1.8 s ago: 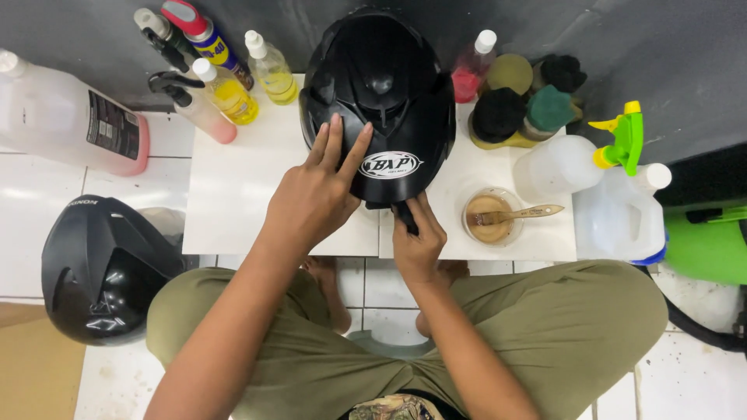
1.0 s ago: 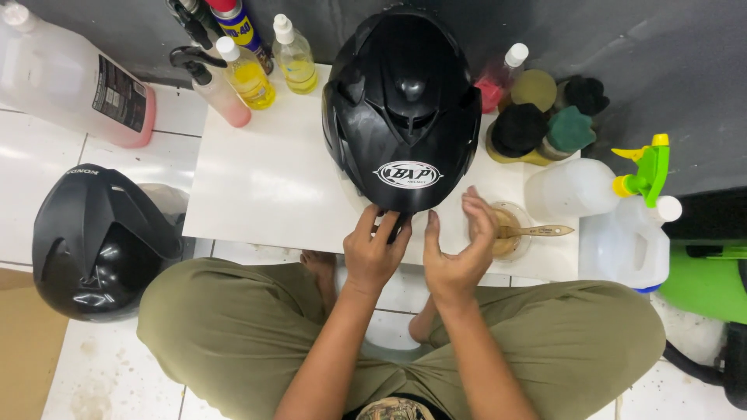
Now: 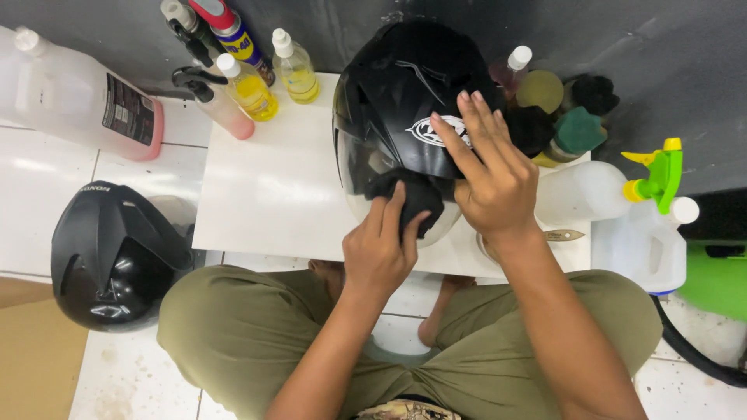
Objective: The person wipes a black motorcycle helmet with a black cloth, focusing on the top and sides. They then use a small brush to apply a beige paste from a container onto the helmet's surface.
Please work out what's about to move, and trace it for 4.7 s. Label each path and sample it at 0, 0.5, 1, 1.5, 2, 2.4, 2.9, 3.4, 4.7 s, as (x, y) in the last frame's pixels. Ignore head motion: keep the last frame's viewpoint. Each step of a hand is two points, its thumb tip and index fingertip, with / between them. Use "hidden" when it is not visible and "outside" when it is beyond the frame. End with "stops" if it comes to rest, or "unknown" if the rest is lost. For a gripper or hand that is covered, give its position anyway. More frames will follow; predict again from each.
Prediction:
black cloth: (409, 201) (400, 203) (360, 171) (344, 168) (335, 166) (376, 195) (352, 188) (338, 176) (387, 210)
left hand: (422, 208)/(404, 188) (410, 212)/(397, 192) (359, 163)/(354, 155) (343, 156)/(341, 156) (328, 155)/(329, 158) (389, 195)/(371, 176) (353, 188)/(334, 176) (339, 163)/(334, 161) (401, 217)/(382, 199)
right hand: (475, 143)/(432, 116) (475, 145)/(432, 119) (471, 143)/(438, 120) (455, 142)/(422, 121) (447, 142)/(415, 124) (443, 142)/(410, 122) (445, 141)/(412, 122) (447, 150)/(420, 130) (462, 149)/(431, 128)

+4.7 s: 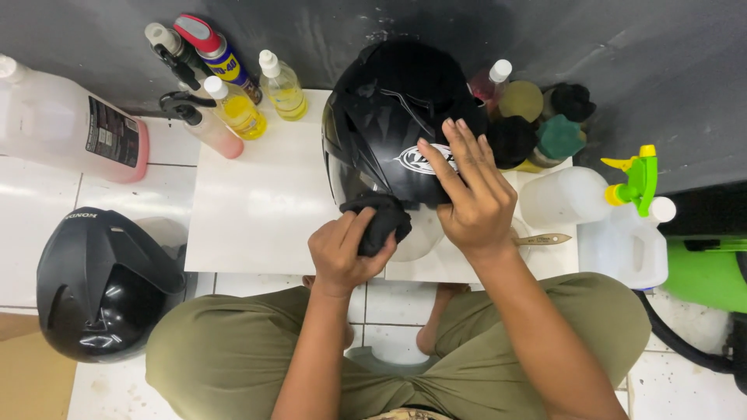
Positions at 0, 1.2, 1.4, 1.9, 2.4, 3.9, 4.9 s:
black cloth: (378, 222) (351, 231) (382, 241) (353, 244) (349, 235) (354, 242) (379, 124)
left hand: (392, 228)/(373, 210) (350, 228)/(332, 218) (399, 246)/(378, 232) (348, 238)/(337, 230) (351, 234)/(333, 225) (364, 249)/(347, 238) (376, 133)/(363, 108)
right hand: (449, 161)/(418, 143) (440, 169)/(407, 151) (443, 170)/(410, 151) (448, 173)/(414, 151) (438, 172)/(406, 151) (430, 205)/(387, 185) (436, 227)/(426, 236)

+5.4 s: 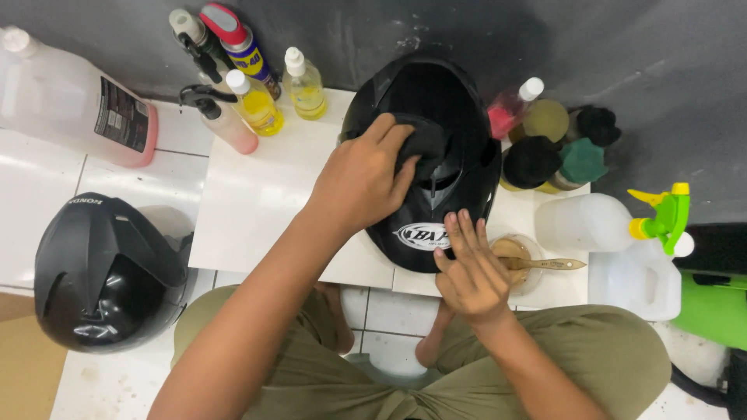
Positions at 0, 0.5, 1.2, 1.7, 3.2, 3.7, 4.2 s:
black cloth: (420, 146) (407, 158) (396, 131) (381, 183) (329, 155) (355, 177) (363, 196)
left hand: (412, 161)/(410, 134) (409, 187)/(406, 154) (395, 143)/(386, 126) (383, 199)/(372, 175) (330, 143)/(329, 152) (354, 176)/(351, 170) (364, 203)/(360, 192)

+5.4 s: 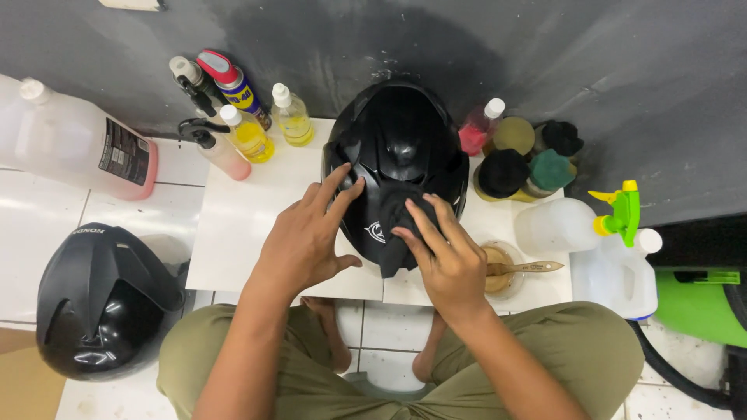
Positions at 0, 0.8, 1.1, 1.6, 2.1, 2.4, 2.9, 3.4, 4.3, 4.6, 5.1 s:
black cloth: (403, 224) (404, 204) (416, 157) (416, 225) (460, 177) (448, 211) (464, 209) (437, 270) (287, 262) (285, 252) (301, 267)
left hand: (354, 267)/(360, 184) (342, 245)/(362, 199) (341, 246)/(361, 198) (336, 236)/(355, 201) (342, 250)/(355, 199) (338, 252)/(355, 200) (336, 252)/(353, 200) (336, 233)/(354, 188) (240, 282)/(232, 241) (247, 275)/(228, 245) (282, 265)/(268, 223)
right hand: (399, 225)/(405, 203) (402, 214)/(401, 197) (420, 164)/(421, 148) (416, 243)/(424, 223) (465, 178)/(471, 160) (451, 220)/(460, 201) (472, 212)/(478, 195) (445, 276)/(454, 260) (293, 271)/(290, 257) (287, 258)/(283, 247) (315, 279)/(311, 270)

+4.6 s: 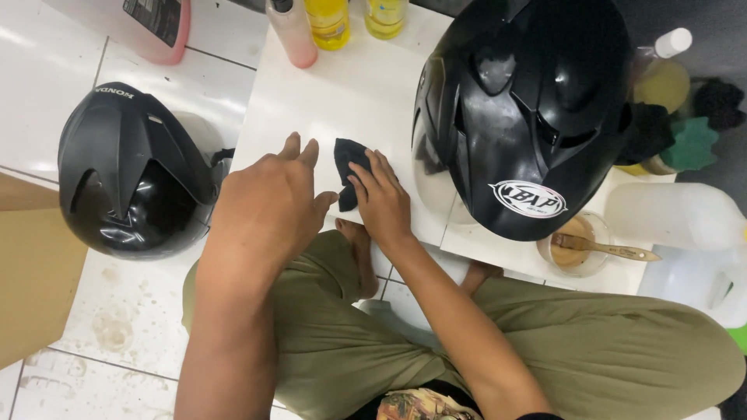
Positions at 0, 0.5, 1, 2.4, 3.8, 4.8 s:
black cloth: (350, 170) (376, 201) stops
small wooden-handled brush: (605, 249) (605, 249) (605, 249) (658, 266) (667, 284) (643, 272)
left hand: (328, 197)/(307, 154) (378, 197)/(366, 138) (566, 212)/(562, 207) (570, 206)/(554, 196) (576, 192)/(559, 187) (576, 194)/(556, 184)
right hand: (353, 178)/(351, 164) (403, 218)/(402, 207) (602, 260)/(604, 254) (690, 271)/(695, 273) (710, 302)/(709, 301) (689, 291)/(689, 290)

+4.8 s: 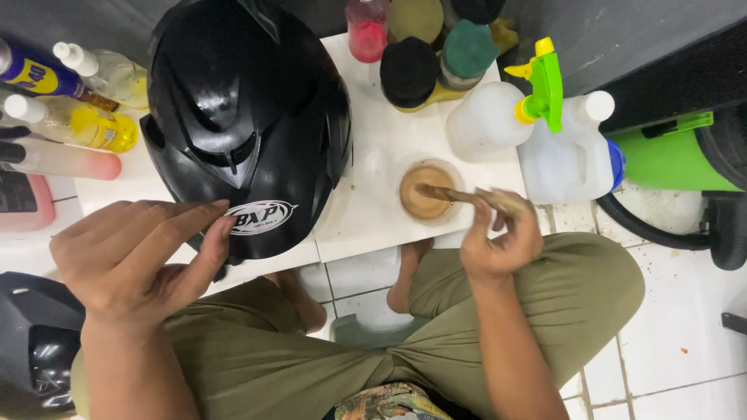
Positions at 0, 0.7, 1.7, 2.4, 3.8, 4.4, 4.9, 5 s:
small wooden-handled brush: (465, 197) (462, 191) (472, 199) (427, 144) (279, 87) (302, 124) (291, 103) (304, 138)
left hand: (227, 211)/(216, 209) (209, 219)/(202, 222) (235, 207)/(225, 218) (164, 261)/(169, 255) (136, 208)/(140, 208) (130, 247)/(139, 242) (48, 318)/(75, 290) (52, 343)/(67, 303)
right hand: (484, 202)/(494, 197) (473, 188)/(485, 189) (485, 200)/(495, 201) (453, 134)/(447, 133) (280, 90)/(288, 90) (304, 122)/(310, 113) (304, 116)/(298, 106) (313, 150)/(311, 137)

